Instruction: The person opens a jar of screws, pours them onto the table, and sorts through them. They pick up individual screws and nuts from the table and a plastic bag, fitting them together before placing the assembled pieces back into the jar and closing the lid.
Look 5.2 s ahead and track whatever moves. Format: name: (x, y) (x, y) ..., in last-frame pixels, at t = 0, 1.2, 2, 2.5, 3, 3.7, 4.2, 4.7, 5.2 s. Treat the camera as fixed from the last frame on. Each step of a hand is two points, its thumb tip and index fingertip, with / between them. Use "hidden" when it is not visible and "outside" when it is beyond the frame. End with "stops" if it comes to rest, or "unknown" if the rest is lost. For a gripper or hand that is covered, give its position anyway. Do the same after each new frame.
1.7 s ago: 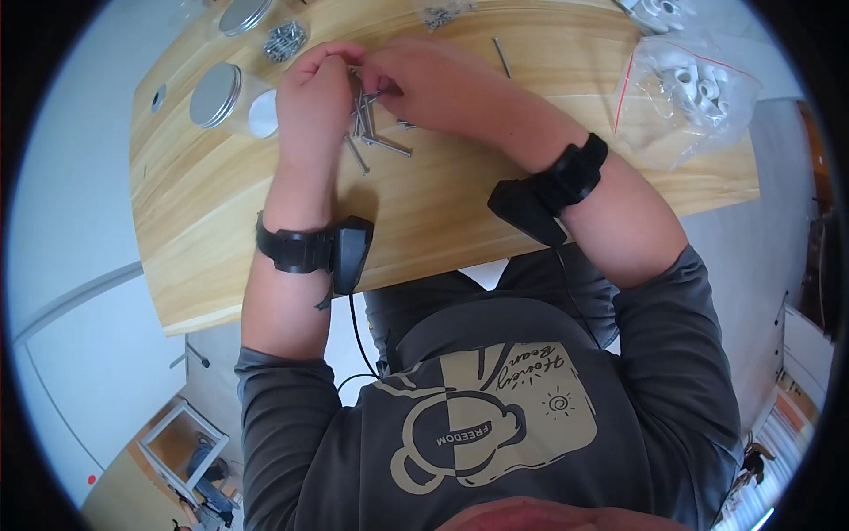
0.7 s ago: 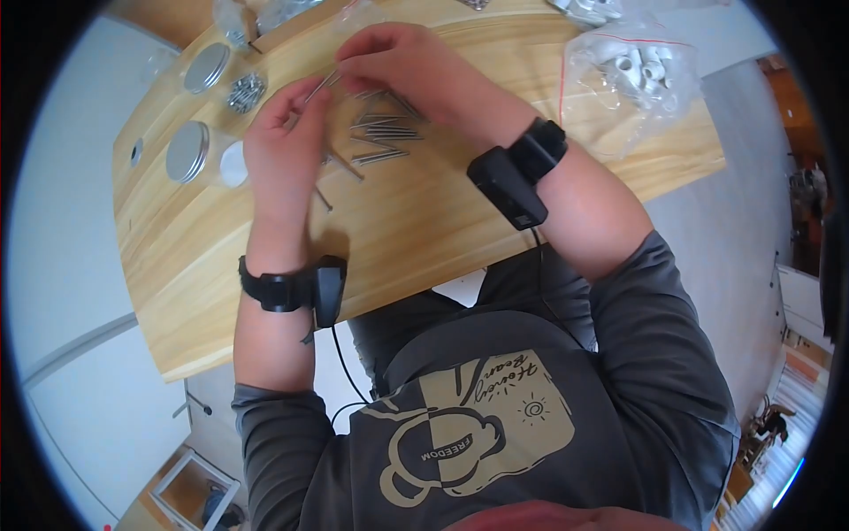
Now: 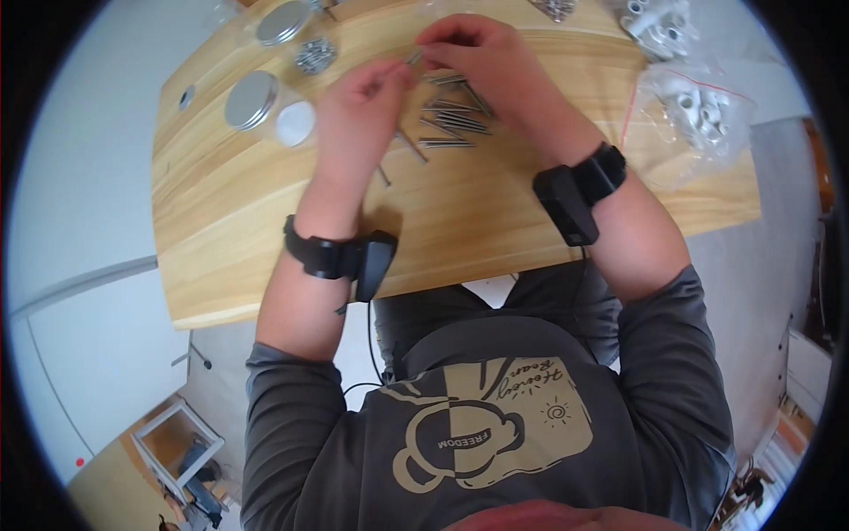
left hand: (399, 72)/(401, 64) (398, 70)/(407, 77) (401, 69)/(406, 90) (396, 65)/(404, 88) (401, 68)/(407, 88) (397, 66)/(403, 86) (399, 68)/(403, 87) (403, 70)/(409, 78) (402, 71)/(409, 74)
right hand: (426, 52)/(419, 44) (415, 50)/(415, 54) (410, 55)/(404, 60) (415, 51)/(405, 54) (418, 50)/(411, 59) (418, 61)/(410, 68) (412, 53)/(404, 57) (417, 50)/(408, 51) (418, 49)/(414, 52)

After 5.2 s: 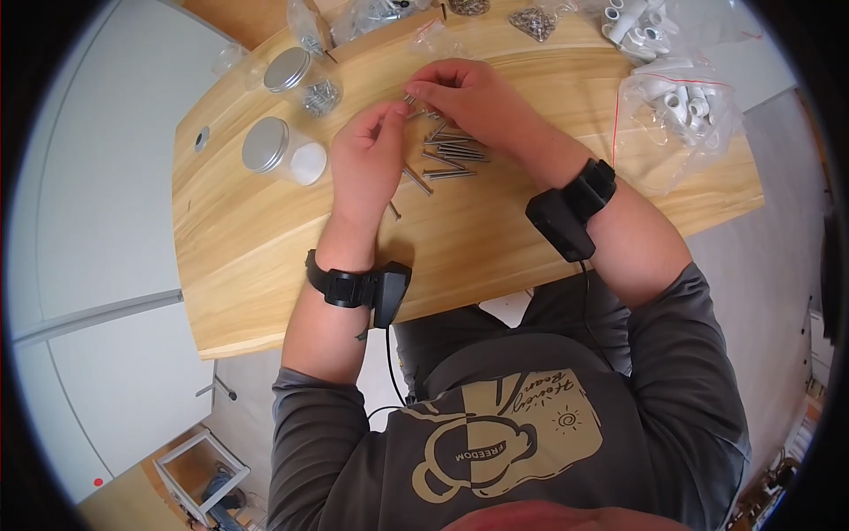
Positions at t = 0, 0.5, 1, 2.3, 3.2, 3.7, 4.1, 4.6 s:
long silver screw: (409, 101) (407, 100) (405, 99) (409, 36) (430, 93) (458, 98) (460, 97) (446, 111)
long silver screw: hidden hidden hidden hidden (406, 120) (408, 119) (411, 120) (382, 86)
left hand: (400, 110)/(408, 112) (396, 104)/(409, 105) (391, 102)/(405, 121) (401, 106)/(399, 133) (380, 100)/(392, 101) (403, 127)/(402, 112) (400, 125)/(398, 117) (388, 104)/(383, 77)
right hand: (412, 89)/(410, 91) (412, 89)/(406, 89) (413, 91)/(403, 90) (407, 34)/(415, 30) (448, 94)/(440, 89) (479, 89)/(472, 85) (480, 93)/(468, 92) (449, 92)/(451, 86)

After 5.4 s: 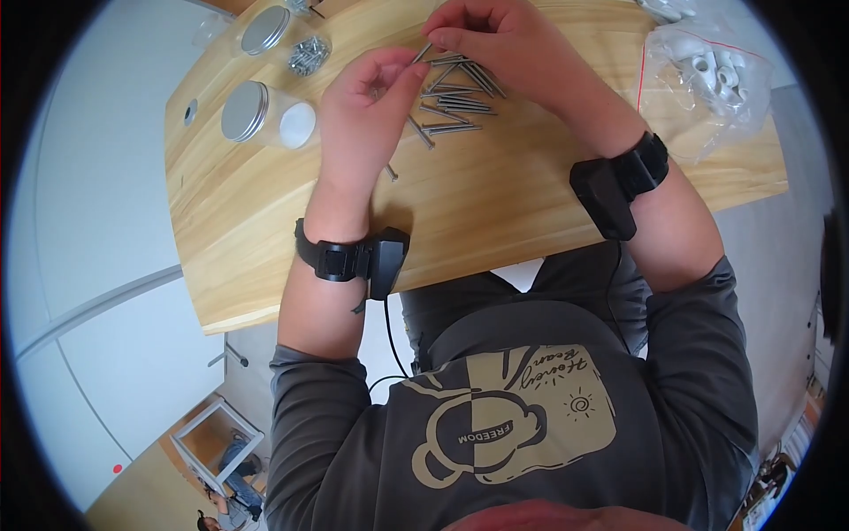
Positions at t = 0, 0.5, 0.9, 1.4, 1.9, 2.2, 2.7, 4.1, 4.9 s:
long silver screw: (421, 54) (417, 50) (415, 50) (418, 51) (419, 47) (415, 53) (409, 46) outside hidden
left hand: (415, 65)/(413, 56) (405, 64)/(412, 76) (401, 61)/(410, 80) (393, 59)/(405, 82) (389, 57)/(404, 89) (390, 57)/(405, 89) (385, 55)/(397, 91) (421, 87)/(418, 84) (353, 54)/(376, 58)
right hand: (436, 43)/(434, 43) (436, 46)/(430, 44) (431, 45)/(426, 42) (430, 40)/(422, 38) (432, 41)/(425, 38) (430, 42)/(421, 41) (434, 35)/(424, 33) outside (424, 135)/(427, 110)

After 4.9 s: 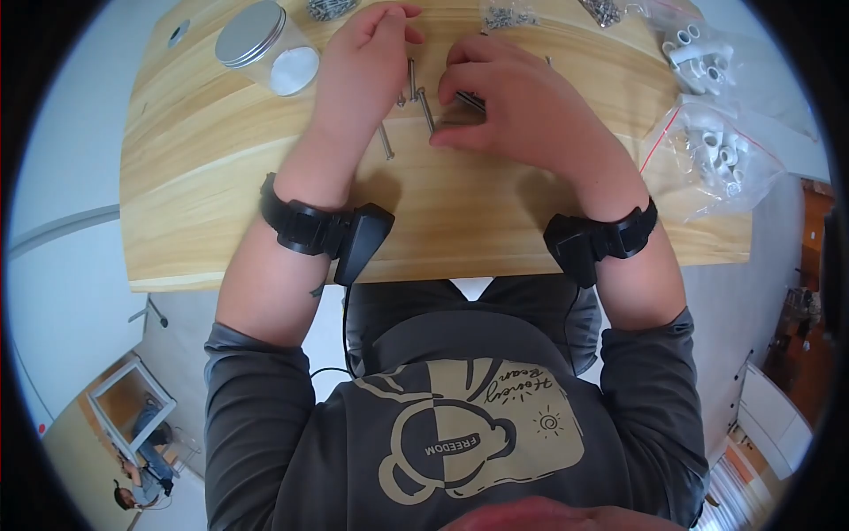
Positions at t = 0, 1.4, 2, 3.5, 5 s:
long silver screw: (427, 112) (437, 64) (449, 66) (465, 24) (469, 12)
left hand: (400, 11)/(419, 25) (390, 31)/(422, 23) (424, 60)/(441, 43) (448, 22)/(451, 48) (439, 19)/(440, 12)
right hand: (448, 121)/(458, 96) (441, 94)/(452, 89) (452, 75)/(467, 71) (493, 19)/(486, 20) (507, 7)/(486, 13)

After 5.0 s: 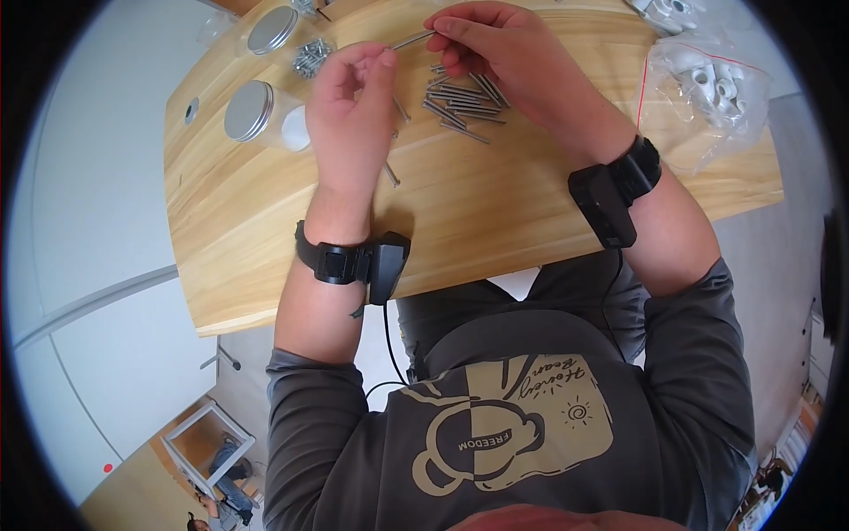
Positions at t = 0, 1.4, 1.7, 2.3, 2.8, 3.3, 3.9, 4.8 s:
long silver screw: (413, 40) (411, 52) (409, 53) (410, 53) (405, 51) (409, 51) (409, 51) (447, 39)
left hand: (386, 58)/(386, 51) (378, 57)/(395, 93) (378, 57)/(397, 82) (378, 55)/(392, 94) (371, 55)/(393, 89) (375, 58)/(395, 85) (379, 55)/(396, 76) (399, 57)/(409, 66)
right hand: (442, 22)/(431, 34) (434, 35)/(426, 43) (431, 38)/(424, 47) (432, 38)/(424, 47) (434, 33)/(426, 44) (433, 36)/(425, 46) (437, 36)/(422, 37) (443, 54)/(441, 43)

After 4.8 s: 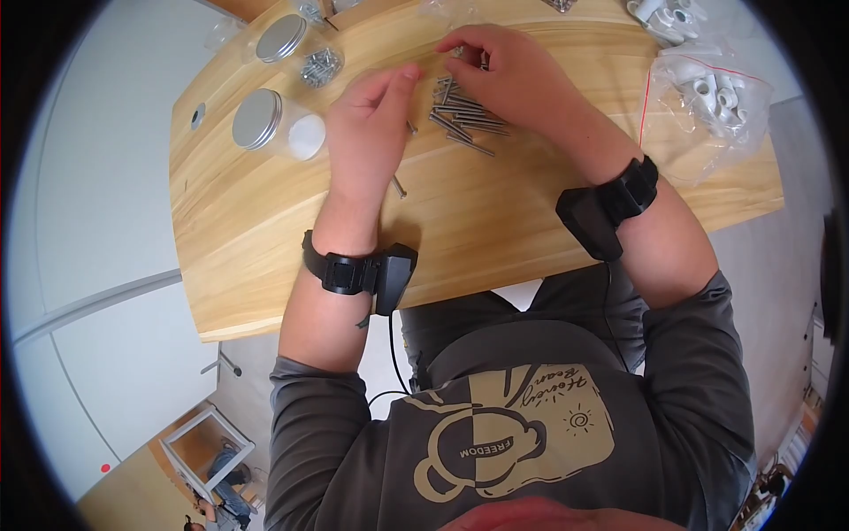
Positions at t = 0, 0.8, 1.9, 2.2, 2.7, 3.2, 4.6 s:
long silver screw: (454, 52) (424, 60) outside outside outside (450, 72) hidden
left hand: (406, 70)/(416, 79) (393, 66)/(419, 86) (349, 62)/(389, 86) (351, 63)/(390, 88) (322, 68)/(371, 77) (326, 70)/(380, 74) (397, 71)/(402, 70)
right hand: (449, 67)/(447, 55) (432, 67)/(429, 58) outside outside outside (391, 149)/(402, 121) (419, 68)/(428, 58)

